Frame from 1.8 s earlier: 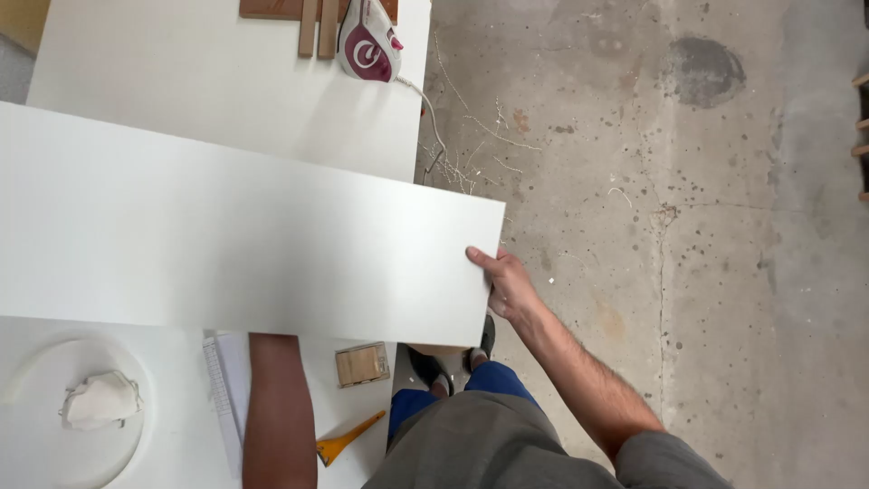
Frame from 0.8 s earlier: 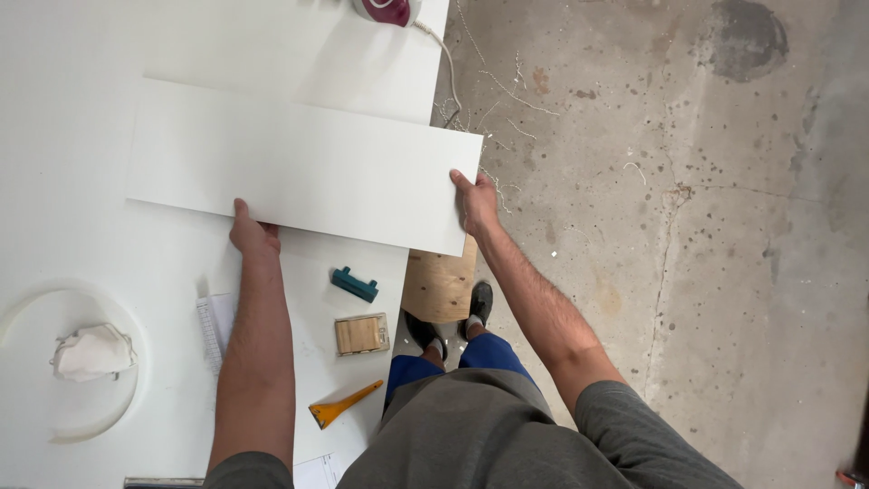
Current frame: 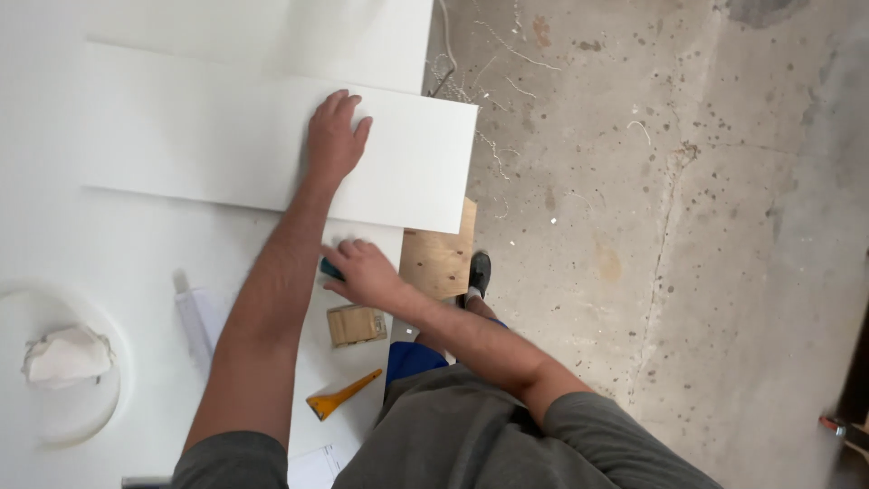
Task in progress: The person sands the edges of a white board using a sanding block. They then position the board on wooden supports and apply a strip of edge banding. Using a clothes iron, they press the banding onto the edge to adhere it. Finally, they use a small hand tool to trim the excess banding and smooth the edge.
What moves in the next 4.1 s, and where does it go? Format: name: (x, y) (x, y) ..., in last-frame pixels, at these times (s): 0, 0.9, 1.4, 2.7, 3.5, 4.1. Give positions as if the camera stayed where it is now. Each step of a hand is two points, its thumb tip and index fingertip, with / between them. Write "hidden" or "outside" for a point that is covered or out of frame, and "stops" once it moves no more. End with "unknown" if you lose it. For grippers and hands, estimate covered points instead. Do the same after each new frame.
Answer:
small teal edge trimmer: (334, 270) (461, 238) (473, 151) hidden (341, 270) (341, 270)
wooden sanding block: (356, 325) (356, 325) (356, 325) (356, 325) (467, 253) (467, 218)
left hand: (367, 118)/(357, 98) (409, 125)/(388, 94) stops
right hand: (327, 287)/(320, 248) (463, 226)/(464, 217) (469, 136)/(474, 128) (332, 289)/(337, 281) (488, 247)/(478, 236) (460, 236)/(464, 221)

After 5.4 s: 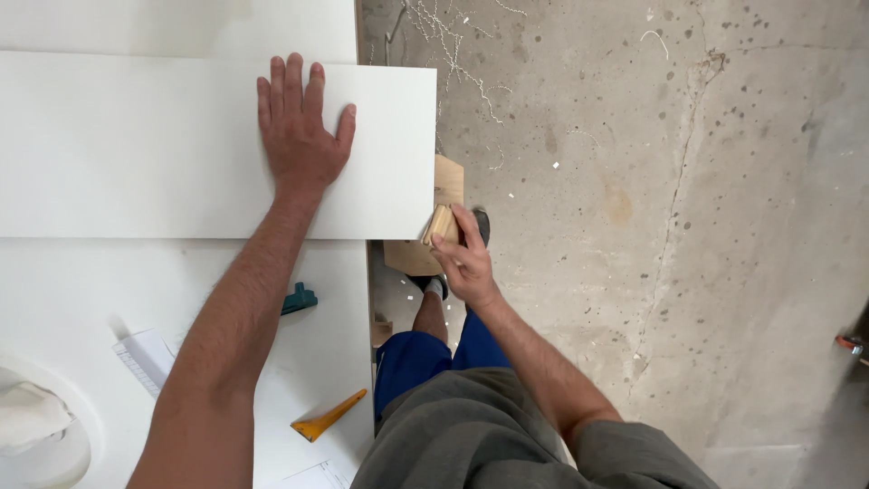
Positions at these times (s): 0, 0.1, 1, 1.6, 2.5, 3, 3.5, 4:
wooden sanding block: (440, 227) (441, 174) (438, 176) (436, 53) (433, 215) (426, 208) (420, 136) (415, 64)
right hand: (435, 249)/(432, 239) (435, 197)/(433, 186) (432, 200)/(427, 188) (430, 84)/(425, 64) (427, 232)/(422, 231) (420, 225)/(428, 182) (405, 144)/(400, 142) (405, 92)/(395, 77)

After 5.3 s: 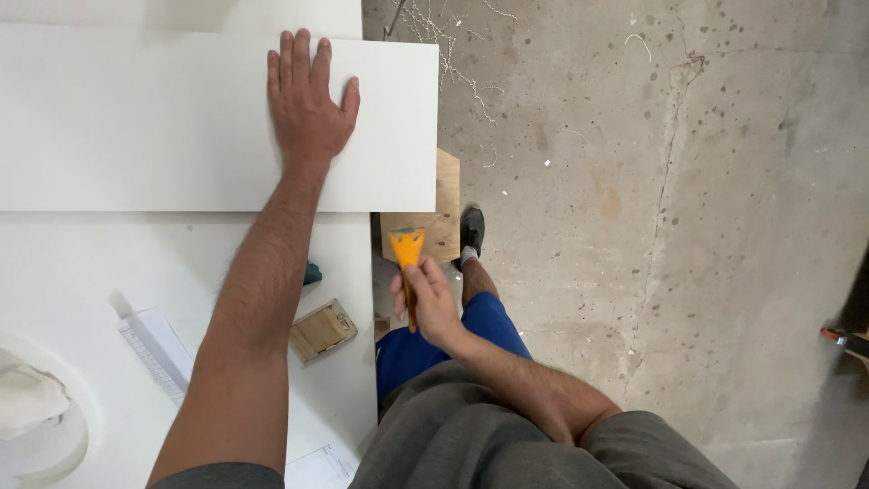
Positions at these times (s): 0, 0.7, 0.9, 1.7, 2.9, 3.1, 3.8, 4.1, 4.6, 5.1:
white laminated board: (204, 124) (204, 124) (204, 124) (204, 124) (204, 124) (204, 124) (204, 124) (204, 124) (204, 124) (207, 102)
yellow scraper: (409, 269) (430, 192) (432, 117) (429, 258) (341, 399) stops
left hand: (352, 78)/(325, 42) (352, 79)/(325, 43) (353, 83)/(325, 46) (424, 238)/(418, 230) (311, 193)/(287, 170) (345, 169)/(289, 137) (351, 168)/(293, 137) (350, 165)/(292, 133) (401, 186)/(411, 193) (361, 156)/(383, 175)
right hand: (409, 266)/(405, 271) (432, 184)/(424, 190) (436, 108)/(426, 111) (434, 265)/(425, 244) (378, 225)/(357, 173) (390, 184)/(367, 116) (420, 32)/(425, 54) (439, 273)/(442, 282) (410, 14)/outside (350, 18)/(376, 18)

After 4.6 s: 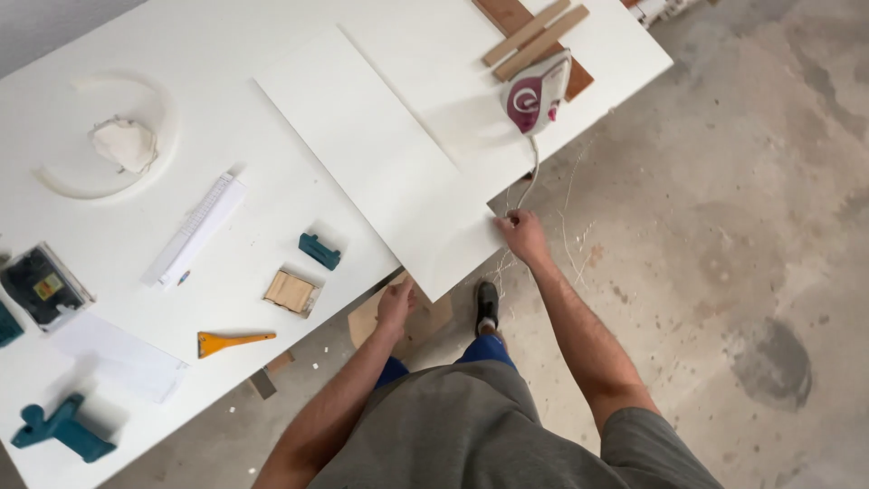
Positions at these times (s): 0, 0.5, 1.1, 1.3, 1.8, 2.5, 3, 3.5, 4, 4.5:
white laminated board: (380, 166) (383, 156) (404, 86) (383, 93) (340, 127) (369, 76) (399, 95) (410, 105) stops
left hand: (410, 277)/(409, 289) (413, 242)/(409, 264) (368, 153)/(374, 146) (358, 130)/(354, 126) (340, 163)/(326, 166) (349, 116)/(323, 127) (422, 61)/(405, 61) (433, 77)/(421, 78) (425, 85)/(414, 84) (425, 86)/(415, 85)
right hand: (496, 222)/(507, 217) (472, 196)/(482, 208) (484, 200)/(488, 225) (474, 226)/(486, 256) (454, 194)/(460, 194) outside outside outside stops

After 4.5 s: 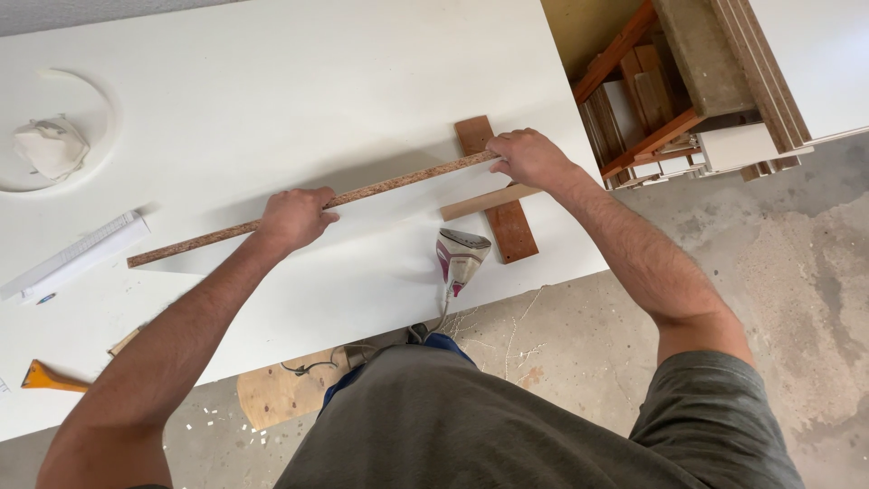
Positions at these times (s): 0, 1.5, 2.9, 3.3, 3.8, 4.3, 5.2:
white laminated board: (326, 221) (335, 225) (342, 221) (341, 222) (341, 226) (336, 232) (349, 221)
left hand: (331, 218)/(325, 212) (140, 261)/(146, 265) (144, 255)/(151, 263) (141, 258)/(147, 267) (140, 259)/(140, 268) (134, 263)/(135, 260) (190, 330)/(183, 344)
right hand: (493, 169)/(497, 156) (476, 192)/(491, 158) (485, 190)/(505, 163) (356, 234)/(366, 192) (329, 247)/(329, 201) (534, 139)/(531, 146) (301, 325)/(306, 322)

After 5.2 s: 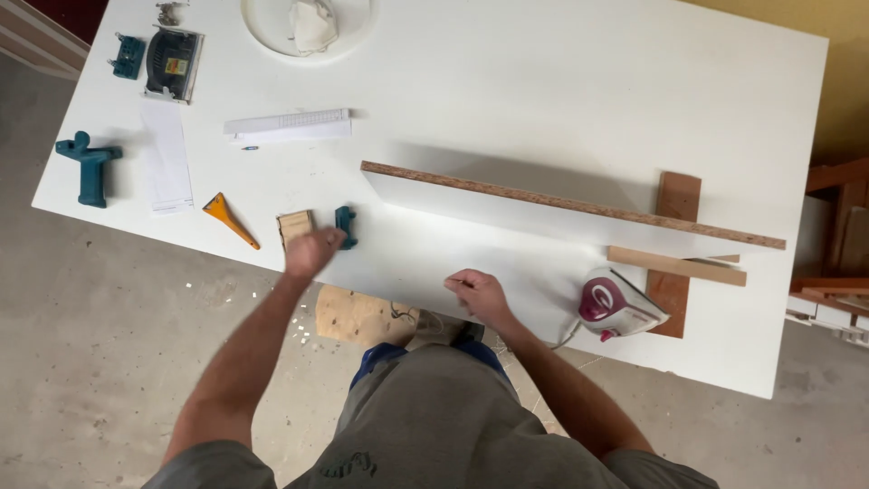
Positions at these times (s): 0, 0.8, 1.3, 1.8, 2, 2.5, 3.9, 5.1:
white edge banding strip: (333, 61) (325, 53) (362, 131) (593, 359) (602, 353) (623, 233) (579, 210) (579, 210)
left hand: (344, 233)/(332, 241) (338, 56)/(340, 53) (364, 139)/(371, 128) (480, 332)/(513, 319) (493, 339)/(519, 313) (391, 205)/(386, 204) (376, 167)/(371, 164) (365, 164)/(365, 160)
right hand: (445, 283)/(448, 282) (469, 257)/(470, 273) (447, 265)/(437, 282) (695, 340)/(700, 333) (727, 330)/(742, 321) (821, 242)/(821, 242) (784, 238)/(776, 238) (785, 240)/(778, 240)

